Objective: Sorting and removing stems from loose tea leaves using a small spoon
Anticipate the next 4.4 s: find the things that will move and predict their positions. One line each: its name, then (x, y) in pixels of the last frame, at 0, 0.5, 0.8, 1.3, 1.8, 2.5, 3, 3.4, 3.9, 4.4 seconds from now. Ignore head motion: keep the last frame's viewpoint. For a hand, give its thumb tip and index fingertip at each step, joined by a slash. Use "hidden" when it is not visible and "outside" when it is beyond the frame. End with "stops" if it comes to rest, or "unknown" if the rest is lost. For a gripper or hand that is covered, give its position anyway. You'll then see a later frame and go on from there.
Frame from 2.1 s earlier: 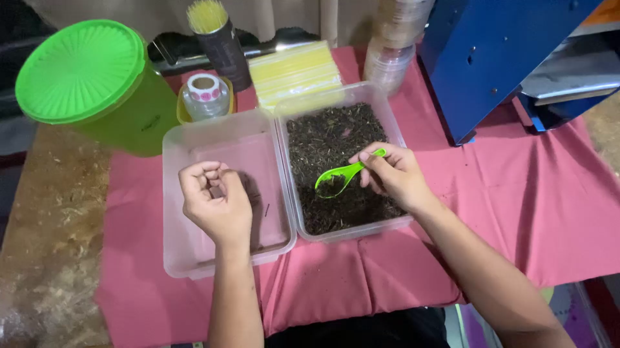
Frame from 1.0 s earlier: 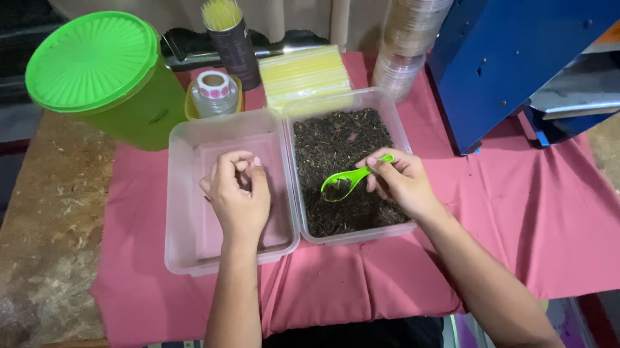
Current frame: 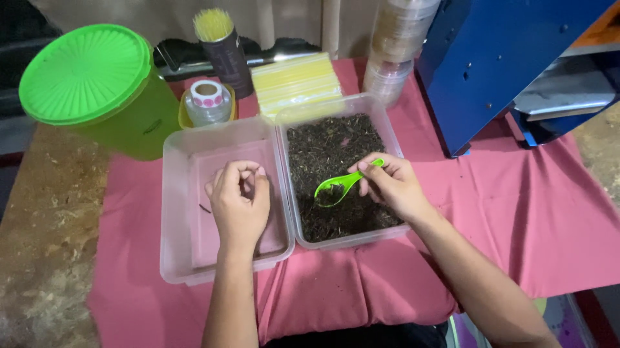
left hand: (260, 173)/(257, 171) (262, 174)/(259, 171) (261, 175)/(259, 172) (265, 174)/(263, 174) (266, 175)/(264, 175) (318, 197)/(320, 192) (327, 203)/(324, 198) (327, 204)/(323, 201) (327, 203)/(324, 202) (320, 197)/(324, 191)
right hand: (361, 165)/(354, 172) (361, 165)/(354, 172) (362, 165)/(354, 172) (359, 165)/(352, 173) (360, 164)/(352, 173) (357, 178)/(348, 178) (354, 182)/(349, 189) (354, 185)/(348, 192) (355, 185)/(349, 191) (360, 173)/(352, 177)

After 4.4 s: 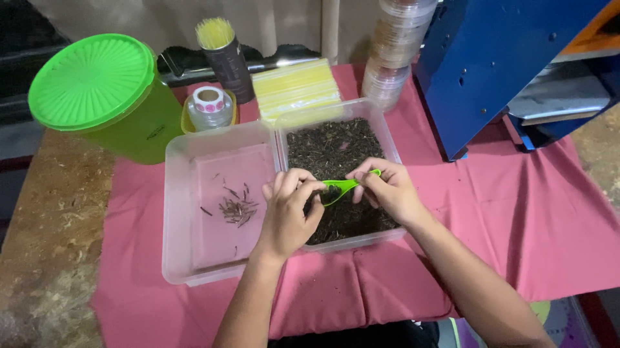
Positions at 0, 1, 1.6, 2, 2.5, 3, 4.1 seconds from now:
small green plastic spoon: (345, 186) (344, 189) (344, 187) (342, 192) (341, 195) (340, 198) (339, 203)
left hand: (318, 199)/(322, 193) (331, 213)/(325, 199) (315, 193)/(316, 183) (321, 199)/(319, 189) (322, 202)/(318, 186) (324, 204)/(319, 189) (326, 211)/(323, 199)
right hand: (357, 175)/(350, 179) (357, 178)/(351, 184) (360, 176)/(353, 180) (357, 181)/(349, 186) (355, 184)/(348, 187) (353, 186)/(346, 192) (353, 189)/(348, 197)

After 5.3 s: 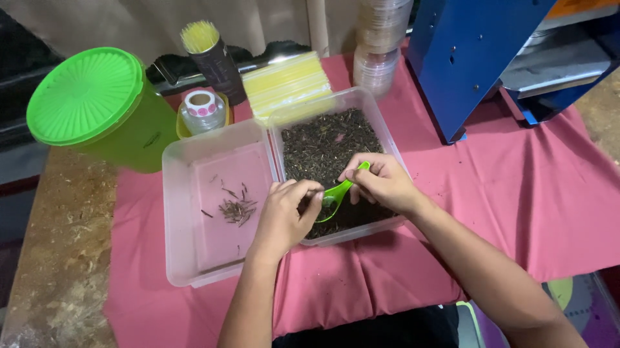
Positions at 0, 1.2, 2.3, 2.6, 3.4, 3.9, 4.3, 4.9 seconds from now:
small green plastic spoon: (338, 192) (340, 186) (332, 183) (334, 182) (336, 183) (335, 180) (365, 135) (330, 200)
left hand: (321, 194)/(323, 191) (314, 187)/(321, 183) (317, 196)/(320, 183) (316, 191)/(321, 180) (318, 190)/(320, 181) (316, 193)/(316, 169) (311, 188)/(314, 175) (278, 175)/(287, 168)
right hand: (350, 174)/(346, 181) (353, 167)/(349, 173) (346, 171)/(338, 174) (348, 168)/(339, 171) (348, 169)/(340, 174) (348, 169)/(340, 172) (378, 152)/(368, 150) (338, 196)/(336, 197)

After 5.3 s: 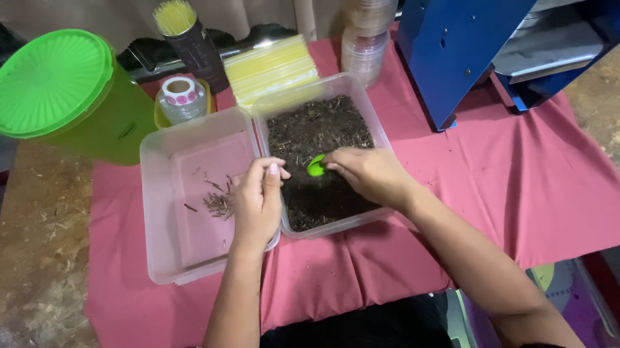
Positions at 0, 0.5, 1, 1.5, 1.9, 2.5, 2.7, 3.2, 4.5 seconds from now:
small green plastic spoon: (321, 164) (341, 142) (359, 125) (371, 123) (370, 126) (348, 147) (347, 150) (343, 159) (360, 141)
left hand: (272, 166)/(284, 165) (306, 182)/(310, 184) (318, 195)/(323, 191) (322, 200)/(326, 197) (321, 202)/(325, 198) (323, 201)/(325, 199) (323, 199)/(324, 197) stops
right hand: (329, 164)/(329, 167) (357, 139)/(347, 140) (370, 126)/(360, 127) (380, 121)/(374, 124) (378, 122)/(372, 123) (357, 146)/(356, 147) (354, 147)/(354, 151) (349, 159)/(350, 164) (370, 131)/(364, 129)

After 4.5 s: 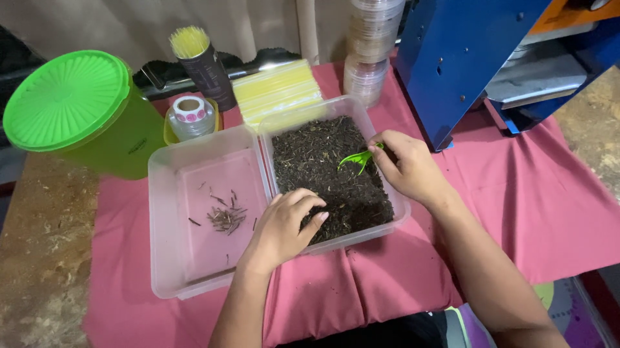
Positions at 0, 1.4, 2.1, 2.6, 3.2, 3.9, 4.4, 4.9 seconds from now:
small green plastic spoon: (361, 158) (353, 153) (349, 187) (345, 192) (349, 190) (346, 188) (346, 183) (337, 186)
left hand: (322, 213)/(325, 207) (322, 216)/(321, 212) (325, 224)/(328, 218) (336, 231)/(336, 227) (322, 214)/(325, 206) (318, 207)/(313, 210) (266, 189)/(265, 193) (236, 188)/(238, 190)
right hand: (372, 149)/(366, 147) (363, 155)/(355, 155) (358, 175)/(351, 176) (359, 183)/(359, 190) (365, 170)/(359, 175) (365, 165)/(361, 170) (365, 161)/(360, 163) (357, 166)/(352, 167)

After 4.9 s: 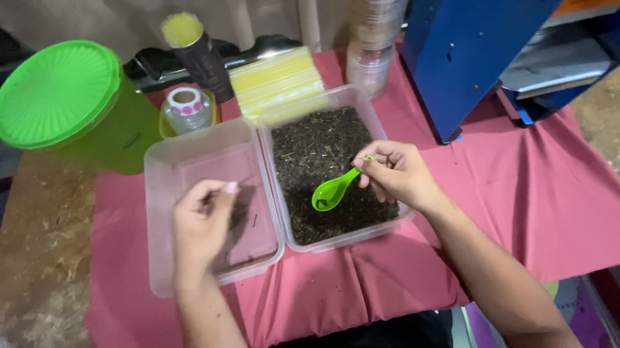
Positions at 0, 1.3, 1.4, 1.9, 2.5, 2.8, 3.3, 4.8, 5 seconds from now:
small green plastic spoon: (339, 185) (341, 180) (343, 171) (355, 158) (321, 176) (317, 184) (329, 194) stops
left hand: (233, 188)/(236, 190) (285, 202)/(287, 198) (298, 200)/(297, 202) (286, 187)/(284, 196) (290, 189)/(287, 199) (291, 190)/(288, 201) (292, 191)/(289, 201) (301, 197)/(303, 188) (304, 199)/(303, 195)
right hand: (360, 164)/(355, 164) (363, 153)/(355, 153) (365, 149)/(358, 148) (370, 143)/(362, 142) (341, 178)/(333, 177) (338, 187)/(331, 189) (343, 186)/(335, 191) (352, 168)/(347, 171) (347, 175)/(343, 178)

